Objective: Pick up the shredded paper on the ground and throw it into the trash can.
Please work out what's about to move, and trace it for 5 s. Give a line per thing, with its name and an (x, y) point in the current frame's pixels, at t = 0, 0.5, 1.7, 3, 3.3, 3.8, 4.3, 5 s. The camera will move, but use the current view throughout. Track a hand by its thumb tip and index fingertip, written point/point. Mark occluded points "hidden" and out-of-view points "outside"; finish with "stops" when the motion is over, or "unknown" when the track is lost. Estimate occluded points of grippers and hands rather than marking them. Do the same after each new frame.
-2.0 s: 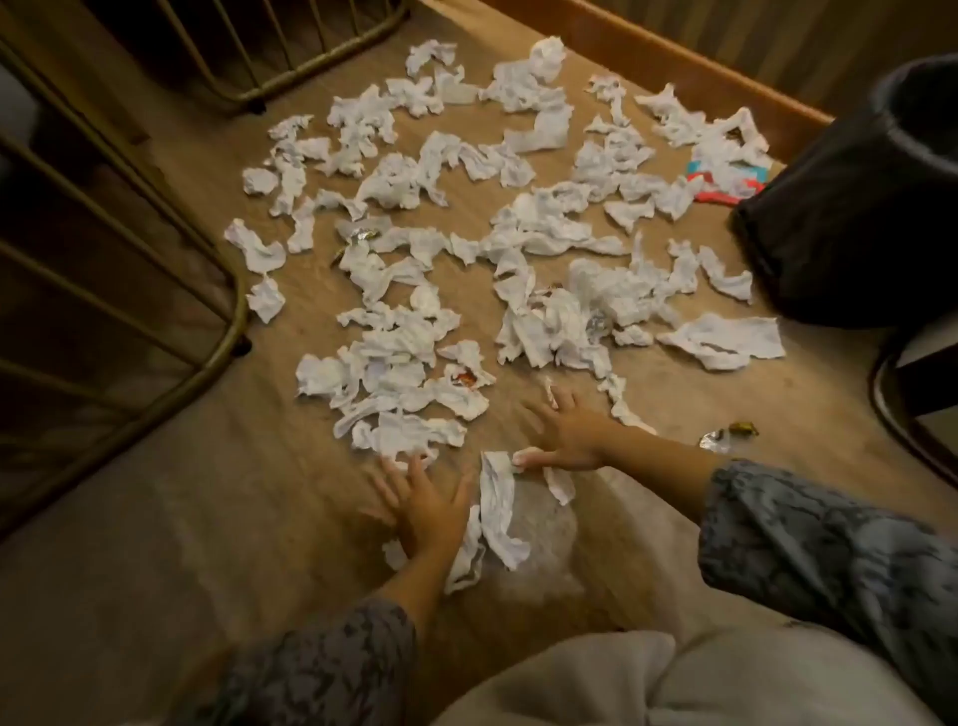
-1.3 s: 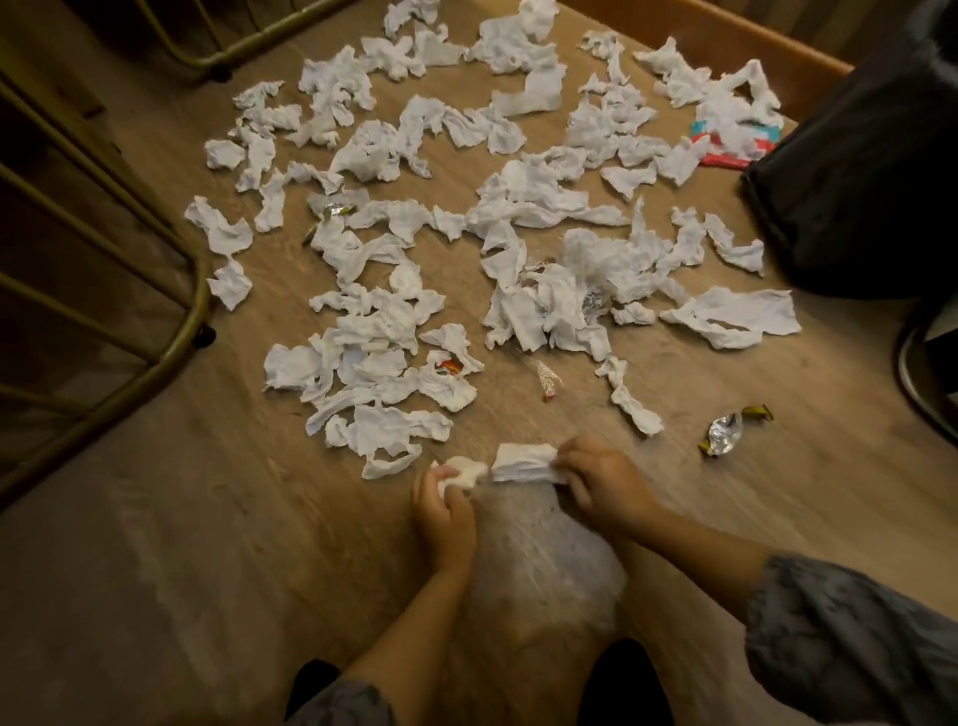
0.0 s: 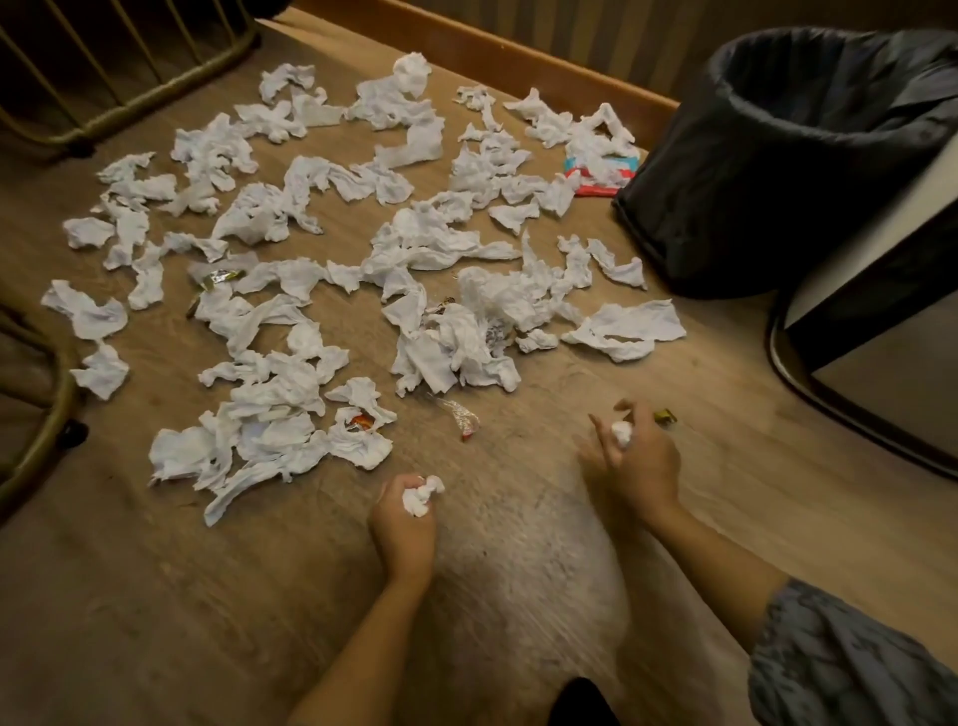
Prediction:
handful of white paper scraps: (422, 495) (460, 480) (675, 138) hidden hidden hidden hidden hidden
handful of white paper scraps: (621, 433) (612, 457) (767, 187) hidden hidden hidden hidden hidden
silver and gold candy wrapper: (656, 416) (604, 453) hidden hidden hidden hidden hidden hidden
handful of white paper scraps: (232, 427) (232, 427) (232, 427) (232, 427) (232, 427) (219, 435) (252, 469) (272, 418)
handful of white paper scraps: (353, 431) (353, 431) (353, 431) (353, 431) (353, 431) (342, 439) (374, 421) (315, 465)
left hand: (423, 499)/(428, 490) (496, 458)/(479, 488) (696, 128)/(684, 123) (507, 186)/(514, 176) (427, 247)/(428, 238) (284, 416)/(258, 397) (259, 479)/(248, 458) (263, 422)/(276, 395)
right hand: (591, 421)/(612, 415) (592, 462)/(610, 462) (803, 142)/(776, 150) (550, 154)/(540, 153) (446, 230)/(437, 234) (301, 437)/(304, 372) (354, 417)/(352, 415) (270, 476)/(277, 424)

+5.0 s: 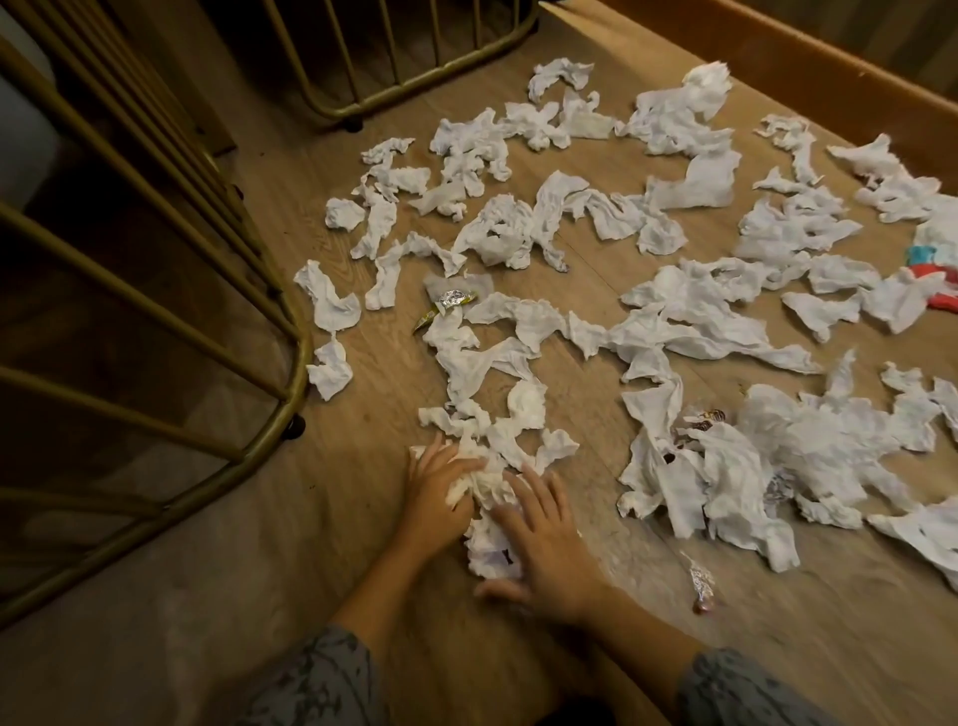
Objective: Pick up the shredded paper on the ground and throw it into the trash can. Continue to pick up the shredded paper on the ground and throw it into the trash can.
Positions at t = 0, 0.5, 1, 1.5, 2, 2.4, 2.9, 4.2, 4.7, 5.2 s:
handful of white paper scraps: (467, 472) (413, 465) (458, 459) (442, 454) (611, 255) outside outside hidden hidden hidden
handful of white paper scraps: (498, 545) (550, 475) (516, 524) (533, 476) (746, 236) outside outside hidden hidden hidden
handful of white paper scraps: (677, 482) (677, 482) (677, 482) (677, 482) (677, 482) (677, 482) hidden (692, 479) (671, 466) (611, 445)
handful of white paper scraps: (793, 442) (793, 442) (793, 442) (793, 442) (793, 442) (793, 442) hidden (777, 475) (749, 494) (736, 478)
left hand: (471, 493)/(487, 460) (407, 477)/(379, 444) (477, 465)/(458, 448) (460, 456)/(452, 441) (648, 255)/(622, 287) outside outside (754, 505)/(732, 387) (652, 454)/(683, 427) (640, 425)/(623, 401)
right hand: (473, 574)/(483, 499) (594, 466)/(578, 443) (497, 561)/(496, 513) (537, 478)/(535, 479) (706, 260)/(713, 205) outside outside (767, 477)/(766, 399) (766, 505)/(782, 488) (764, 464)/(758, 457)

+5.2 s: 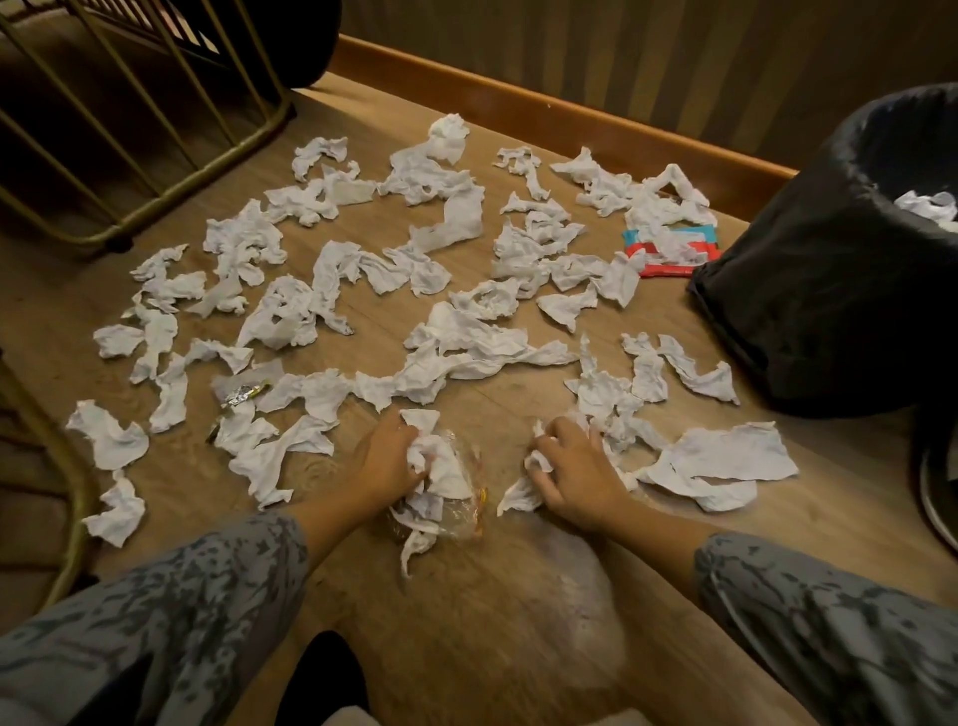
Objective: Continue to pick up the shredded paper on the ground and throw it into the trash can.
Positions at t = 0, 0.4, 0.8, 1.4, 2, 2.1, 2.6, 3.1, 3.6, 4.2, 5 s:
handful of white paper scraps: (434, 482) (436, 485) (441, 492) (462, 342) (496, 221) (530, 203) (896, 83) (956, 215) hidden hidden hidden
handful of white paper scraps: (531, 476) (547, 483) (530, 470) (536, 338) (624, 166) (673, 142) outside outside hidden hidden hidden
handful of white paper scraps: hidden hidden hidden (398, 538) hidden hidden hidden hidden hidden (415, 542) (616, 389)
left hand: (433, 461)/(417, 442) (419, 473)/(453, 444) (467, 510)/(452, 427) (441, 337)/(461, 316) (501, 134)/(470, 175) (532, 103)/(510, 154) (881, 27)/(849, 23) outside (770, 213)/(775, 200) (451, 520)/(436, 482) (605, 398)/(611, 382)
right hand: (527, 462)/(533, 454) (540, 497)/(548, 473) (520, 466)/(518, 466) (484, 332)/(508, 336) (571, 160)/(590, 159) (615, 118)/(638, 143) outside outside (852, 162)/(842, 154) (603, 478)/(631, 398) (637, 468)/(693, 410)

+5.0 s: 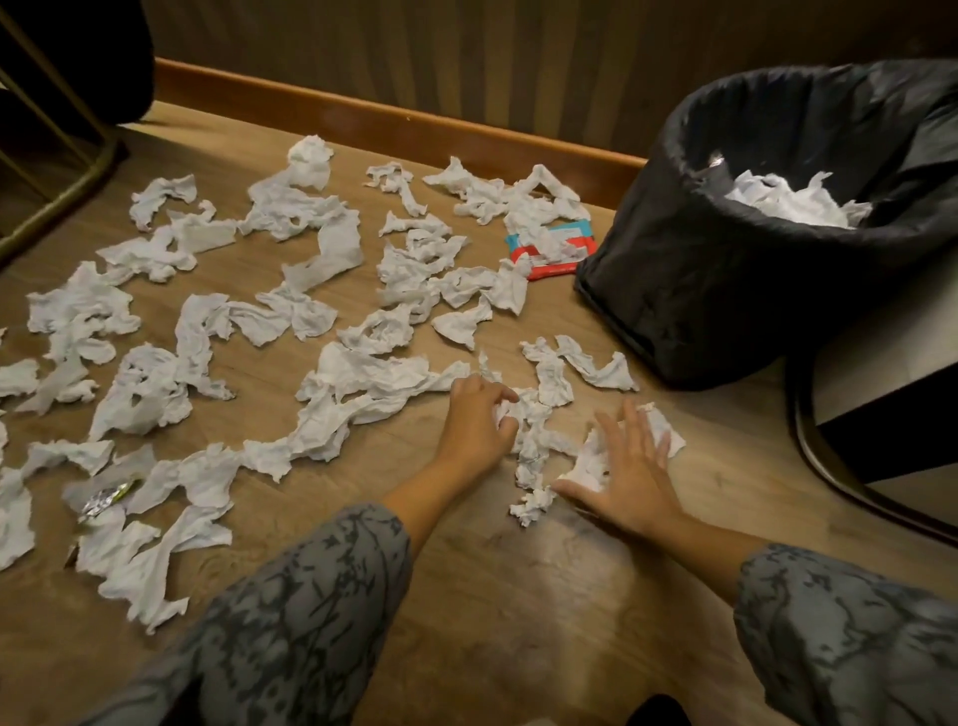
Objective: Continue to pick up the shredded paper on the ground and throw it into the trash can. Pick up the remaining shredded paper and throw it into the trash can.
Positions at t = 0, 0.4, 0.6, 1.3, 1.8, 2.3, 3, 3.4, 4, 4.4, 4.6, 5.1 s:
handful of white paper scraps: (510, 415) (499, 431) (463, 441) (557, 366) (521, 383) (604, 220) (794, 141) hidden hidden hidden hidden hidden
handful of white paper scraps: (621, 446) (542, 471) (568, 454) (594, 350) (587, 388) (659, 252) (795, 184) hidden hidden hidden hidden hidden
handful of white paper scraps: (150, 560) (150, 560) (150, 560) (150, 560) (150, 560) (150, 560) (150, 560) (150, 560) (150, 560) (150, 560) (133, 564) (170, 595)
handful of white paper scraps: (202, 473) (202, 473) (202, 473) (202, 473) (202, 473) (202, 473) (202, 473) (202, 473) (202, 473) (202, 473) (202, 473) (189, 502)
silver and yellow foil wrapper: (105, 501) (105, 501) (105, 501) (105, 501) (105, 501) (105, 501) (105, 501) (105, 501) (105, 501) (105, 501) (105, 501) (159, 560)
left hand: (510, 417)/(514, 398) (494, 447)/(495, 437) (453, 458)/(457, 425) (541, 382)/(546, 341) (521, 393)/(524, 380) (595, 236)/(593, 227) (740, 119)/(720, 85) (610, 147)/(618, 122) (142, 331)/(143, 315) (139, 534)/(104, 521) (168, 565)/(99, 524) (182, 596)/(141, 553)
right hand: (553, 482)/(597, 408) (538, 496)/(543, 482) (567, 472)/(574, 463) (601, 366)/(598, 355) (588, 399)/(591, 392) (665, 245)/(658, 244) (876, 97)/(872, 94) (705, 118)/(707, 114) (219, 308)/(229, 283) (215, 476)/(236, 421) (228, 475)/(282, 403) (161, 560)/(159, 494)

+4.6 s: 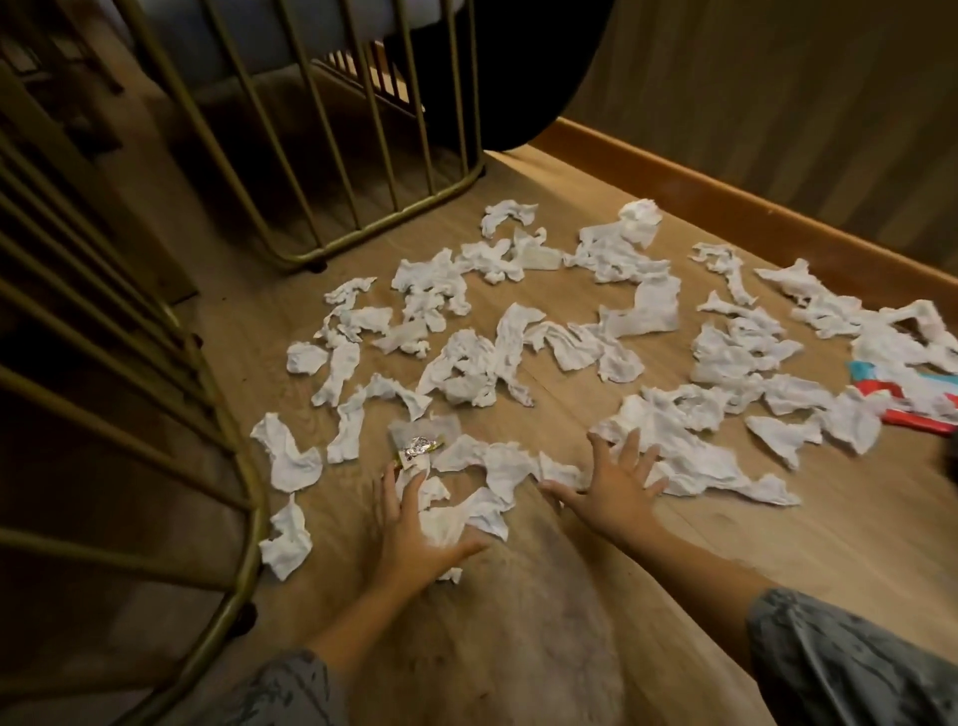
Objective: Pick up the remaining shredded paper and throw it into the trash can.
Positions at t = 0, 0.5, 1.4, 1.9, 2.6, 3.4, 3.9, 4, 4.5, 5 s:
handful of white paper scraps: (446, 518) (447, 556) (452, 557) (482, 506) (855, 367) outside hidden hidden hidden hidden
handful of white paper scraps: (504, 466) (485, 483) (562, 520) (633, 505) outside outside hidden hidden hidden hidden
silver and yellow foil wrapper: (421, 448) (441, 519) hidden hidden hidden outside outside outside outside hidden
left hand: (486, 539)/(426, 467) (467, 567)/(433, 506) (476, 556)/(455, 547) (503, 509)/(504, 482) (925, 381)/(898, 349) outside outside outside (694, 318)/(708, 298) (435, 377)/(443, 361)
right hand: (540, 480)/(588, 434) (464, 526)/(471, 465) (556, 537)/(563, 527) (617, 508)/(615, 487) outside outside outside outside (801, 311)/(777, 306) (495, 381)/(487, 339)

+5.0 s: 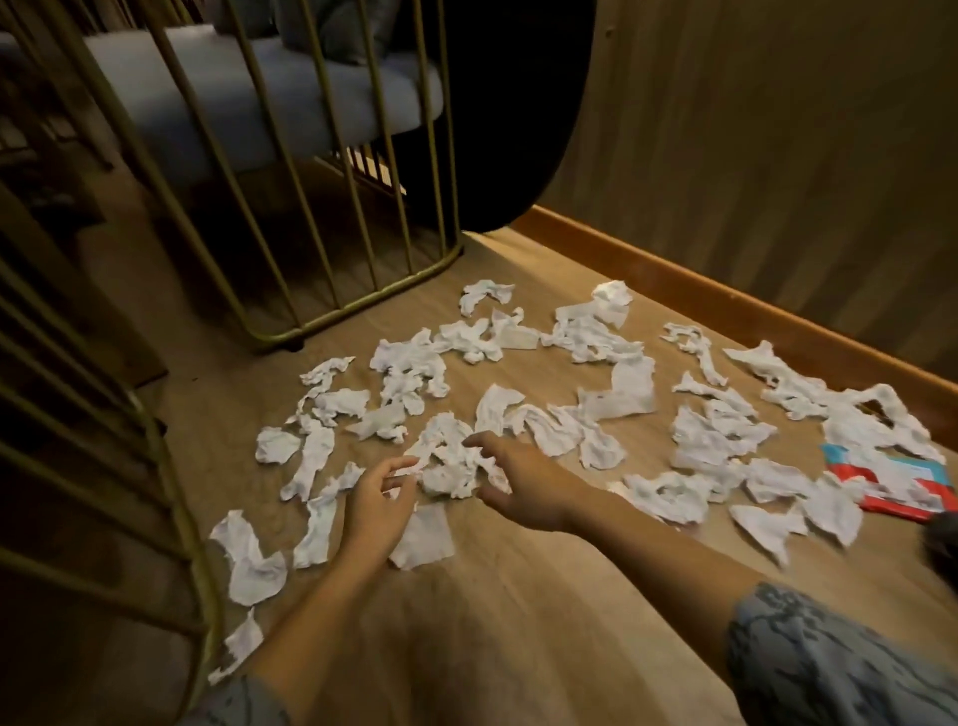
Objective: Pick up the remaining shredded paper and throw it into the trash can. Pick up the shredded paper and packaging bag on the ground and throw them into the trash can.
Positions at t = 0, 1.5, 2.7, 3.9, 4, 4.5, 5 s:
handful of white paper scraps: (247, 584) (335, 541) (384, 524) (576, 338) (624, 325) (935, 346) outside
handful of white paper scraps: (424, 536) (442, 511) (459, 477) (668, 303) (737, 296) outside outside
left hand: (411, 477)/(420, 459) (337, 552)/(325, 571) (388, 529)/(389, 514) (577, 344)/(583, 344) (640, 331)/(641, 332) outside outside
right hand: (474, 486)/(466, 439) (441, 527)/(447, 517) (445, 481)/(451, 467) (656, 327)/(642, 297) (708, 319)/(702, 292) outside outside

